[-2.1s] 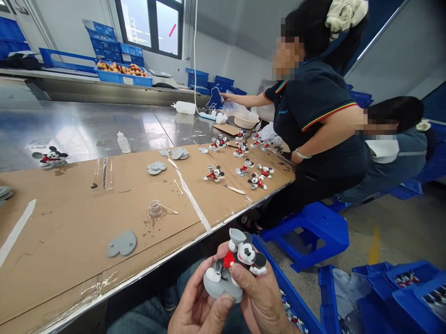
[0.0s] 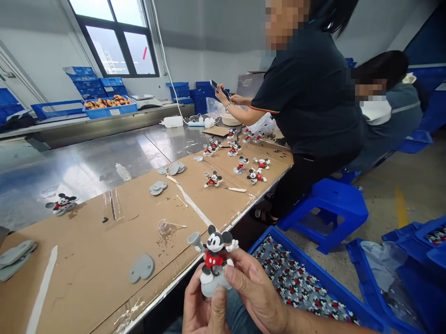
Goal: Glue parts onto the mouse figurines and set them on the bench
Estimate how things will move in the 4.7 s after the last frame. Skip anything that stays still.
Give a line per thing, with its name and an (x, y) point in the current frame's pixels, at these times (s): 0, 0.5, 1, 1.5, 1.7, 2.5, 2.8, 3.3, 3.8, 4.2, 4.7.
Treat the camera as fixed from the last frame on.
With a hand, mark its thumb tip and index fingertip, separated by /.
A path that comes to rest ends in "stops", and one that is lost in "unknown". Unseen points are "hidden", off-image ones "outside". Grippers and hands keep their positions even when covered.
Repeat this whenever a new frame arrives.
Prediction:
Mickey figurine on grey base: (215, 262) (210, 257) (201, 273) (202, 275) (203, 265) (201, 250) (208, 257) (220, 271) (222, 274) (208, 270) (202, 268)
left hand: (215, 280)/(200, 270) (213, 282)/(199, 269) (197, 287)/(193, 287) (202, 288)/(198, 287) (196, 284)/(191, 282) (195, 272)/(182, 264) (206, 282)/(188, 265) unknown
right hand: (225, 266)/(210, 254) (227, 259)/(208, 250) (226, 272)/(203, 249) (225, 276)/(202, 253) (225, 261)/(204, 250) (210, 269)/(199, 254) (217, 269)/(208, 236) (221, 290)/(217, 246) (222, 291)/(209, 282) (210, 295)/(191, 248) (203, 280)/(194, 271)

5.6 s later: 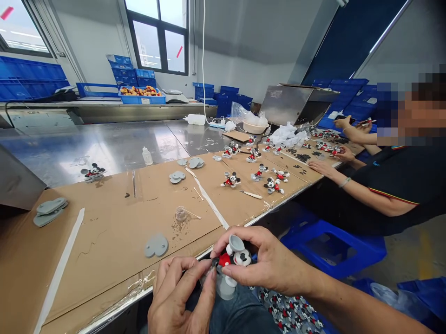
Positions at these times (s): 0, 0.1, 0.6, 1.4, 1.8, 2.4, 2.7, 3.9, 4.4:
Mickey figurine on grey base: (226, 262) (228, 263) (231, 268) (218, 251) (196, 224) (192, 213) (197, 212) (197, 189) (200, 189)
left hand: (209, 278)/(211, 262) (210, 279)/(213, 265) (216, 275)/(218, 276) (215, 267)/(203, 248) (191, 237)/(182, 230) (180, 223)/(177, 218) (186, 230)/(180, 226) (196, 232)/(198, 215) (201, 217)/(195, 210)
right hand: (225, 271)/(216, 258) (225, 272)/(215, 259) (230, 275)/(216, 267) (213, 258)/(211, 246) (185, 225)/(191, 219) (183, 213)/(186, 207) (192, 215)/(191, 211) (194, 189)/(197, 185) (194, 190)/(196, 187)

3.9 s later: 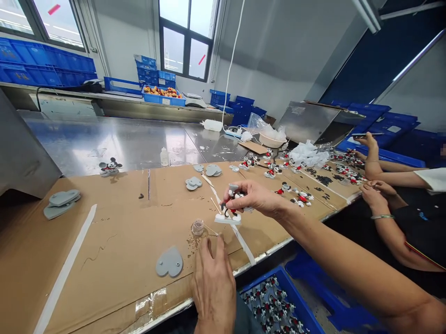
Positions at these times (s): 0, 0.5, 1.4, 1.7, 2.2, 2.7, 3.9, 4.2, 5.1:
Mickey figurine on grey base: (230, 206) (231, 206) (220, 249) (233, 256) (237, 240) (239, 239) (246, 257) (246, 259) (244, 247)
wooden glue toothpick: (212, 231) (213, 233) (171, 227) (170, 230) (190, 227) (192, 225) (214, 260) (215, 263) (179, 226)
left hand: (217, 254)/(220, 234) (225, 238)/(216, 226) (169, 240)/(176, 242) (173, 235)/(173, 223) (188, 225)/(191, 228) (190, 225)/(190, 228) (211, 258)/(210, 264) (212, 260)/(212, 265) (179, 228)/(170, 226)
right hand: (228, 206)/(228, 201) (226, 207)/(226, 203) (219, 253)/(219, 246) (237, 266)/(237, 263) (232, 238)/(231, 234) (234, 241)/(234, 237) (243, 254)/(240, 249) (243, 255)/(241, 250) (240, 242)/(238, 239)

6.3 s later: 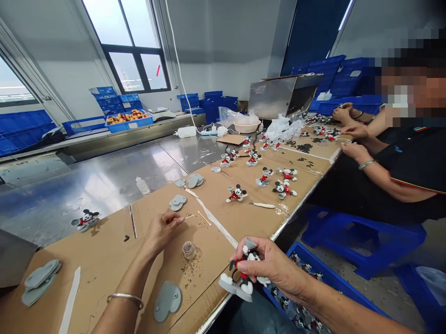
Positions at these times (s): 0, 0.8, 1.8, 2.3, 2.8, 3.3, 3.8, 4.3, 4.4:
Mickey figurine on grey base: (242, 270) (225, 254) (198, 262) (191, 249) (184, 253) (183, 256) (185, 256) (188, 253) (188, 252)
wooden glue toothpick: (187, 217) (195, 221) stops
left hand: (185, 216)/(182, 222) (201, 249)/(189, 239) (199, 273)/(191, 272) (192, 258)/(190, 260) (187, 257)/(189, 256) (186, 260)/(188, 260) (184, 264)/(190, 260) (188, 264)/(191, 261) (188, 264)/(190, 262)
right hand: (236, 267)/(238, 260) (219, 251)/(220, 246) (189, 262)/(188, 249) (188, 246)/(181, 240) (185, 244)/(174, 245) (183, 247)/(174, 249) (183, 247)/(174, 250) (183, 250)/(177, 249) (183, 250)/(178, 249)

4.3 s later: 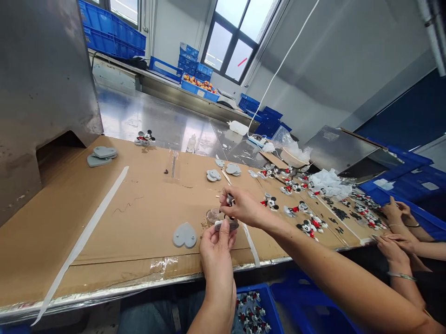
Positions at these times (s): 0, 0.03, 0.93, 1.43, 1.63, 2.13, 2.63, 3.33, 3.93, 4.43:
Mickey figurine on grey base: (228, 213) (229, 212) (297, 275) (298, 286) (296, 286) (295, 288) (295, 288) (290, 285) (288, 287) (284, 285)
right hand: (225, 208)/(223, 204) (226, 208)/(225, 204) (289, 282)/(294, 272) (293, 294)/(296, 278) (295, 296)/(295, 279) (299, 297)/(298, 282) (296, 298)/(295, 276) (293, 297)/(290, 277) (294, 301)/(287, 280) (286, 295)/(293, 283)

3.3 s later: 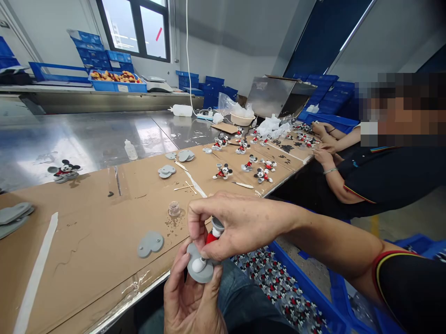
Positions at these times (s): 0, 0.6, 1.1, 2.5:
Mickey figurine on grey base: (209, 244) (208, 246) (202, 248) (171, 231)
left hand: (215, 259)/(184, 257) (216, 259)/(184, 257) (211, 261)/(179, 258) (173, 248)/(147, 250)
right hand: (206, 254)/(197, 241) (207, 257)/(197, 245) (198, 257)/(198, 246) (202, 233)/(179, 221)

